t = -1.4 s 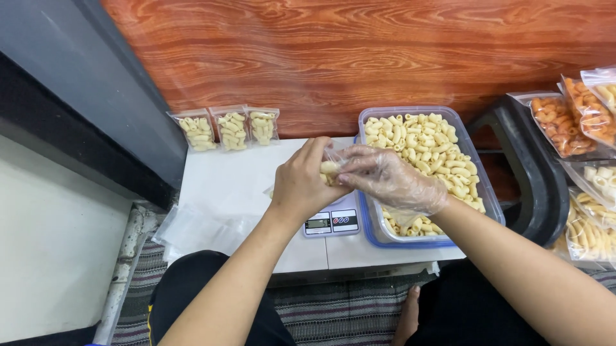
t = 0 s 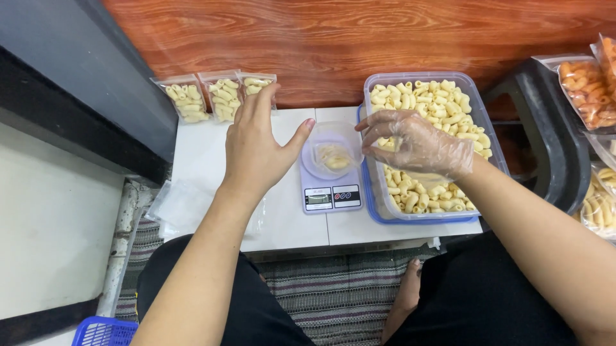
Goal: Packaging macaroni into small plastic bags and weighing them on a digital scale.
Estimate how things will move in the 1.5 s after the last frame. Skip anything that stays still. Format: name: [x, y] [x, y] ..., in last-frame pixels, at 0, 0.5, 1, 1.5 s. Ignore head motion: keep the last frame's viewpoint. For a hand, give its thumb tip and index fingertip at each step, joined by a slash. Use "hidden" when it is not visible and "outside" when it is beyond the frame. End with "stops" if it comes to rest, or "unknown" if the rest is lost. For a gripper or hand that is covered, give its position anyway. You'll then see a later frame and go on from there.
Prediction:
small clear plastic bag of macaroni: [333, 159] [333, 159] [335, 158] [346, 139]
left hand: [310, 122]/[278, 86] [311, 122]/[279, 87] [321, 173]/[310, 144] [330, 178]/[322, 122]
right hand: [367, 153]/[364, 150] [373, 145]/[368, 140] [349, 165]/[347, 153] [360, 134]/[362, 138]

